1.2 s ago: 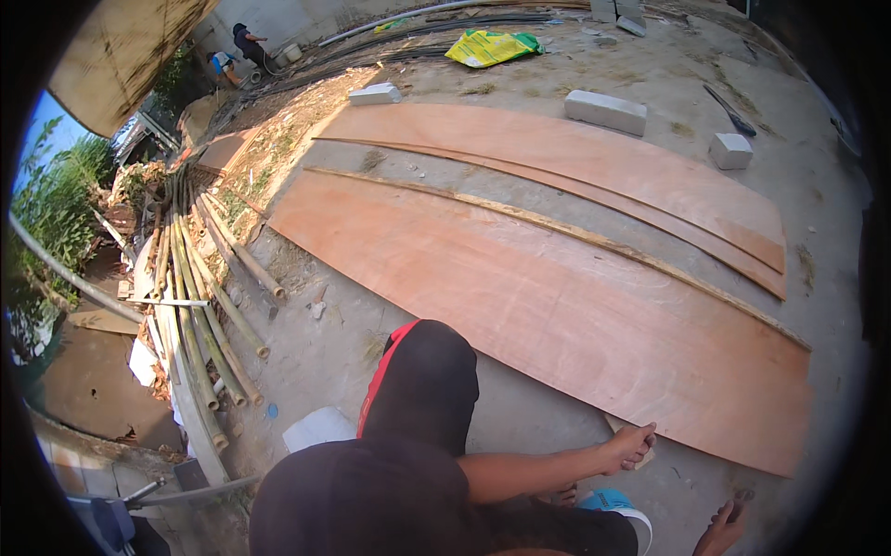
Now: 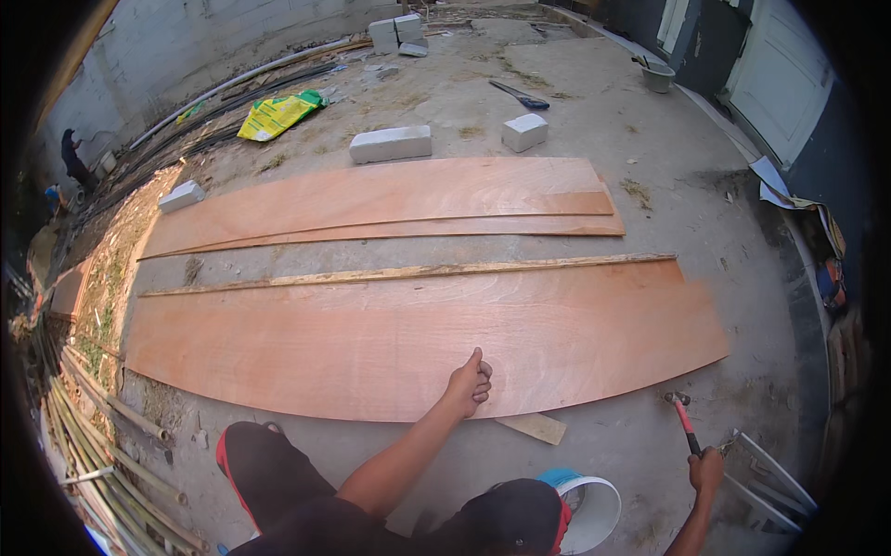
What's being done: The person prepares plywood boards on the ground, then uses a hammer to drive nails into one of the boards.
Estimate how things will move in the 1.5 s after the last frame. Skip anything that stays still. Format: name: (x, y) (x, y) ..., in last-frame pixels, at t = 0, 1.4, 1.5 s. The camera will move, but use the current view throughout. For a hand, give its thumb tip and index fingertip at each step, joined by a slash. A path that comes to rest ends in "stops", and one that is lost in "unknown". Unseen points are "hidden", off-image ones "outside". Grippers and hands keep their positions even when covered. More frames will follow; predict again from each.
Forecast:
hammer with red and black handle: (686, 423) (518, 465) (519, 492)
left hand: (478, 347)/(485, 371) (382, 303)/(387, 314) (387, 303)/(390, 315)
right hand: (694, 459)/(704, 458) (535, 509)/(549, 503) (524, 516)/(540, 510)

